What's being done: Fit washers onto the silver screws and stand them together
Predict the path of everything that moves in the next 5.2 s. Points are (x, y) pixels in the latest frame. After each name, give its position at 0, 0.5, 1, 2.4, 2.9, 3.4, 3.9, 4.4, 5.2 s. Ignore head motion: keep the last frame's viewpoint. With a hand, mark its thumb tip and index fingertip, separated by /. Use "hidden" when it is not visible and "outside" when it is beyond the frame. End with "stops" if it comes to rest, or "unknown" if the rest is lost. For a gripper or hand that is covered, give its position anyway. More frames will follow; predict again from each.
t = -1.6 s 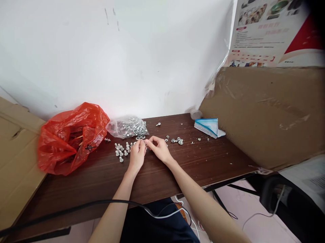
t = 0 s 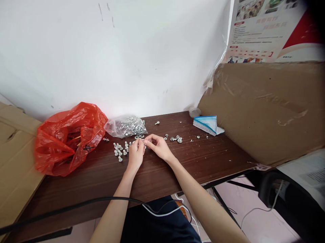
left hand: (142, 139)/(143, 148) (142, 140)/(144, 148) (142, 139)/(144, 148) (143, 140)/(145, 147) (144, 140)/(146, 148) (144, 139)/(145, 146) (144, 138)/(146, 145) (146, 139)/(146, 142) (146, 140)/(145, 141)
right hand: (144, 141)/(144, 142) (148, 140)/(147, 138) (148, 135)/(147, 142) (150, 134)/(148, 142) (149, 135)/(148, 146) (149, 136)/(149, 147) (147, 137)/(150, 145) stops

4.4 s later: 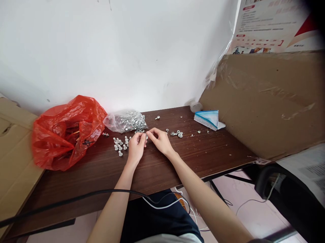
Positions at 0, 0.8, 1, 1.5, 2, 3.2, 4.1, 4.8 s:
right hand: (147, 132)/(148, 137) (147, 134)/(146, 133) (146, 135)/(145, 134) (147, 136)/(147, 134) (148, 134)/(148, 133) (150, 132)/(150, 130) (147, 134)/(146, 134) (146, 132)/(146, 136)

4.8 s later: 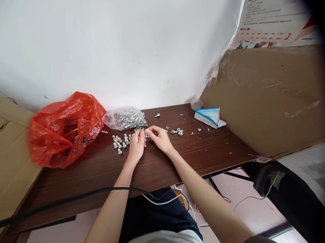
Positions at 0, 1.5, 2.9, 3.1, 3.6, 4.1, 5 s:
silver screw: (144, 132) (145, 131) (145, 130) (144, 131) (144, 130) (143, 131) (134, 131)
small silver washer: hidden hidden (146, 129) (144, 130) (145, 130) (150, 129) (147, 136)
right hand: (146, 130)/(145, 133) (146, 130)/(145, 132) (146, 130)/(146, 129) (145, 131)/(145, 130) (145, 133)/(147, 129) (148, 130)/(149, 128) (148, 136)/(145, 137)

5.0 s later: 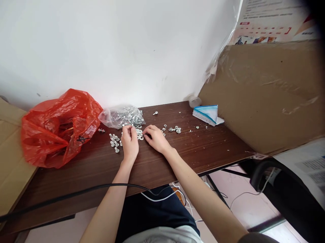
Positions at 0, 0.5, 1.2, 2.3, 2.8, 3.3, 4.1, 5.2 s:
silver screw: (132, 130) (127, 130) hidden hidden hidden hidden hidden (126, 135)
silver screw with washers: (178, 130) (178, 130) (178, 130) (178, 130) (178, 130) (179, 130) (142, 132) (147, 133)
small silver washer: (144, 134) (154, 134) (154, 134) (154, 134) (154, 134) (154, 134) hidden hidden
right hand: (146, 135)/(142, 136) (157, 124)/(153, 124) (159, 128)/(156, 128) (159, 128)/(155, 129) (163, 124)/(158, 123) (179, 131)/(179, 127) (143, 130)/(143, 131) (148, 128)/(149, 136)

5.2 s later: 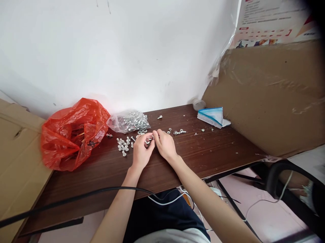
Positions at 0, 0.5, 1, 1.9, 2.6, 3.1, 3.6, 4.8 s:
left hand: (153, 140)/(154, 135) (155, 141)/(157, 137) (152, 139)/(153, 140) (157, 142)/(155, 138) (156, 140)/(155, 138) (150, 136)/(150, 137) (147, 136)/(148, 135) (149, 139)/(151, 132)
right hand: (154, 131)/(155, 139) (158, 128)/(161, 142) (155, 131)/(159, 145) (157, 129)/(161, 143) (156, 129)/(160, 144) (152, 131)/(156, 141) (150, 132)/(151, 140) (151, 136)/(151, 134)

